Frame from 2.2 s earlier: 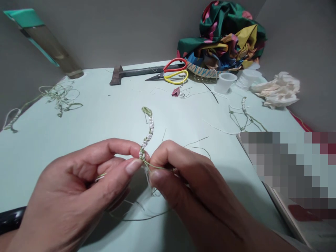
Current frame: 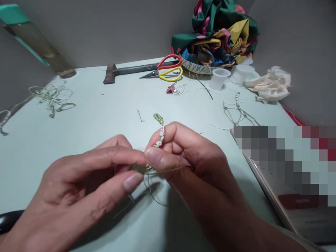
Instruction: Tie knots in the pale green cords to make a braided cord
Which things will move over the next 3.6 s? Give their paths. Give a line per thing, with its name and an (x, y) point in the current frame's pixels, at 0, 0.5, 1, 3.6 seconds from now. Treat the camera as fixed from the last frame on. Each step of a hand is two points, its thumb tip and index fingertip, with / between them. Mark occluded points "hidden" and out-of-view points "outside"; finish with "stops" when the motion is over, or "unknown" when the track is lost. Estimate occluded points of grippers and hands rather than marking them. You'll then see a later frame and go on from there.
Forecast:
green braided cord with white beads: (160, 141) (154, 144) (132, 143) hidden
left hand: (141, 172)/(144, 159) (146, 173)/(146, 175) (129, 160)/(129, 173) unknown
right hand: (148, 151)/(157, 166) (142, 151)/(148, 166) (115, 149)/(129, 153) unknown

